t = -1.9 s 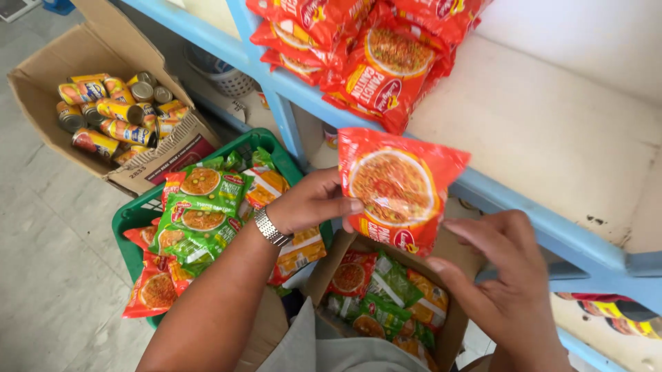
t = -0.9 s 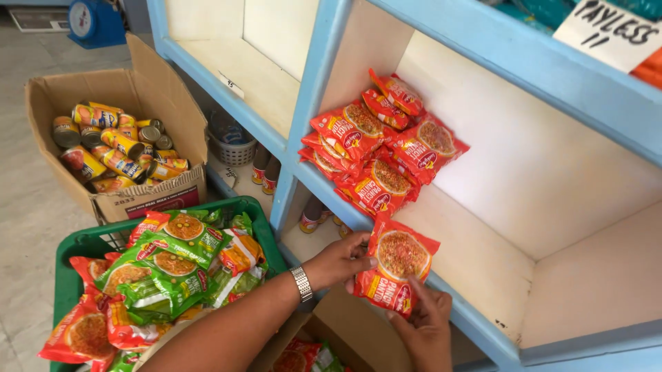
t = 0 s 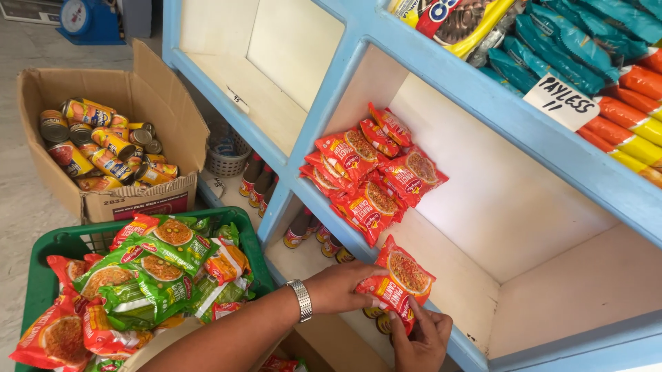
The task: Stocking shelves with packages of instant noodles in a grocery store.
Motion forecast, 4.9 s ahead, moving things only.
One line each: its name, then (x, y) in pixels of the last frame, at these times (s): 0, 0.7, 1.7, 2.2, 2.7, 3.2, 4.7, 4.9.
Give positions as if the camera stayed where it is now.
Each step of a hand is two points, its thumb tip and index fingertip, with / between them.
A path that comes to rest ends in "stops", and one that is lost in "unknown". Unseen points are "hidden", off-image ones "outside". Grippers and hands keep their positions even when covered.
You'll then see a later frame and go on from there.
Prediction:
red Pancit Canton noodle packet: (399, 282) (443, 204) (427, 169) (420, 168) (431, 185) stops
left hand: (375, 303)/(387, 270) (409, 218)/(428, 195) (415, 210)/(429, 195) (343, 255)/(355, 247) (320, 259)/(330, 254) (322, 267)/(333, 261) (333, 321)/(342, 319) (330, 325)/(338, 322)
right hand: (393, 315)/(411, 298) (434, 243)/(450, 221) (424, 182)/(432, 179) (407, 200)/(429, 173) (345, 242)/(366, 206) (350, 245)/(365, 208) outside outside

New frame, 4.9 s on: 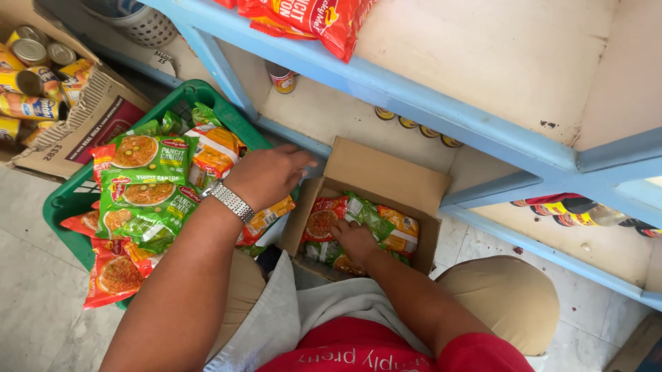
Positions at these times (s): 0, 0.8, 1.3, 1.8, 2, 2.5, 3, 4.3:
red Pancit Canton noodle packet: (325, 219) (323, 213) (350, 160) (337, 134) (338, 127) (329, 107) (321, 106) (358, 161)
left hand: (299, 175)/(311, 166) (317, 189)/(324, 178) (295, 171)/(299, 154) (276, 150)/(293, 128) (260, 149)/(284, 119) (266, 147)/(267, 108) (260, 141)/(258, 92) (291, 152)/(295, 145)
right hand: (351, 248)/(335, 229) (335, 224)/(329, 219) (373, 175)/(368, 171) (357, 195)/(354, 196) (352, 203)/(347, 199) (352, 179)/(354, 150) (365, 178)/(374, 142) (358, 165)/(362, 142)

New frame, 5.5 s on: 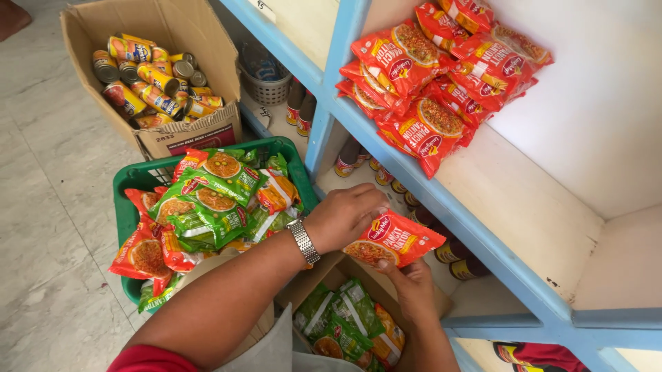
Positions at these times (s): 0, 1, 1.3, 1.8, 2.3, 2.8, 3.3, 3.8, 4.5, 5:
red Pancit Canton noodle packet: (393, 242) (442, 208) (444, 204) (451, 144) (417, 49) (412, 26) (414, 26) hidden hidden hidden
left hand: (378, 212)/(383, 205) (387, 226)/(407, 197) (385, 221)/(411, 204) (390, 163)/(412, 148) (372, 61)/(391, 34) (326, 143)/(337, 131) (317, 135)/(327, 128) (354, 191)/(364, 186) (362, 235)/(374, 230) (356, 240)/(367, 235)
right hand: (382, 262)/(387, 248) (444, 237)/(452, 220) (448, 232)/(488, 223) (442, 192)/(456, 164) (413, 84)/(427, 58) (402, 57)/(408, 12) (385, 81)/(416, 6) (377, 199)/(384, 181) (385, 352)/(399, 338) (385, 343)/(384, 319)

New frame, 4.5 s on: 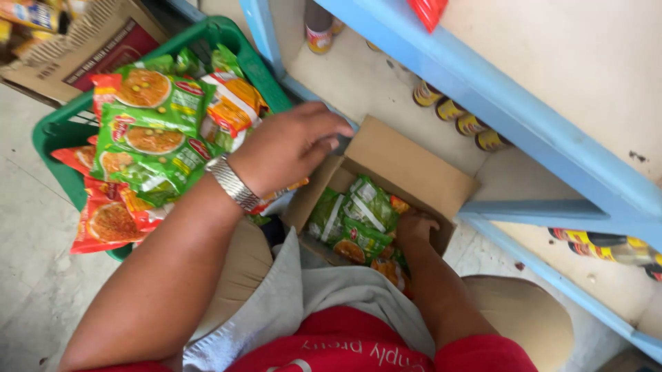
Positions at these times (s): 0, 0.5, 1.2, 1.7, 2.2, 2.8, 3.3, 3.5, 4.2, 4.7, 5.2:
red Pancit Canton noodle packet: (399, 207) (398, 214) (415, 176) (409, 158) (378, 202) (378, 184) (395, 133) (385, 113) outside hidden outside
left hand: (332, 143)/(346, 132) (328, 148)/(342, 136) (322, 169)/(337, 157) (353, 175)/(368, 151) (361, 176)/(366, 161) (354, 154)/(354, 148) (343, 154)/(355, 110) (338, 125)/(340, 71) (413, 44)/outside outside outside
right hand: (400, 229)/(413, 212) (398, 223)/(394, 201) (424, 190)/(425, 159) (427, 183)/(426, 139) (403, 208)/(393, 167) (424, 162)/(401, 149) (455, 131)/(462, 83) (404, 160)/(471, 93) (510, 53)/outside outside outside

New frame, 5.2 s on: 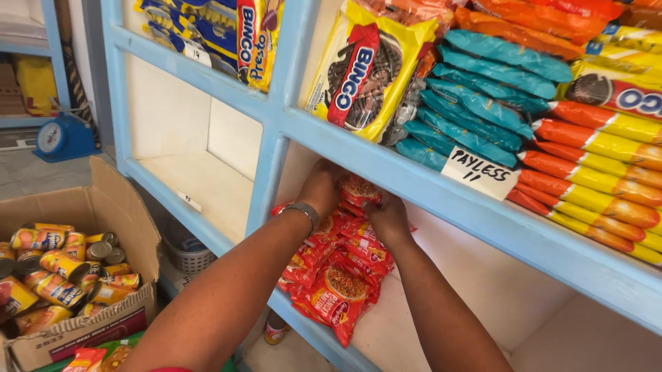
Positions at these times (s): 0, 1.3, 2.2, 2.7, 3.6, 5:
left hand: (335, 182)/(347, 169) (297, 323)/(311, 311) outside outside outside outside
right hand: (365, 204)/(371, 179) outside outside outside outside outside

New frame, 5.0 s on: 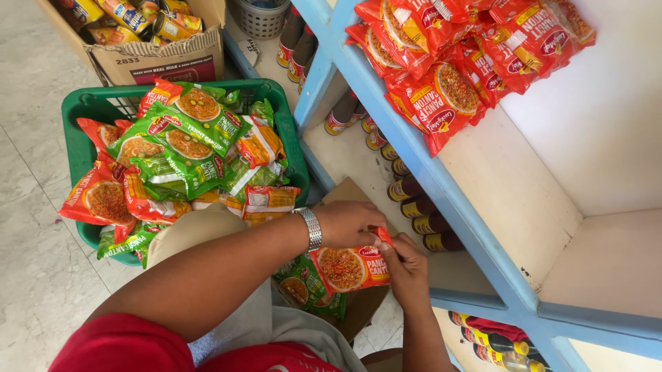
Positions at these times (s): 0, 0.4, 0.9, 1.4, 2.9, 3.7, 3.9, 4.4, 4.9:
red Pancit Canton noodle packet: (354, 265) (367, 236) (371, 228) (413, 206) (599, 10) outside (575, 3) (583, 22) (583, 22)
left hand: (378, 244)/(380, 231) (376, 218)/(375, 214) (372, 190)/(372, 189) (368, 203)/(389, 171) outside (447, 73)/(470, 58) (390, 89)/(408, 78) (282, 116)/(290, 109) (286, 158)/(298, 147)
right hand: (382, 244)/(378, 246) (390, 246)/(388, 245) (364, 254)/(372, 233) (417, 239)/(412, 221) (558, 60)/(588, 39) (560, 53)/(595, 4) (555, 51)/(579, 6) (548, 93)/(583, 57) (361, 264)/(360, 252)

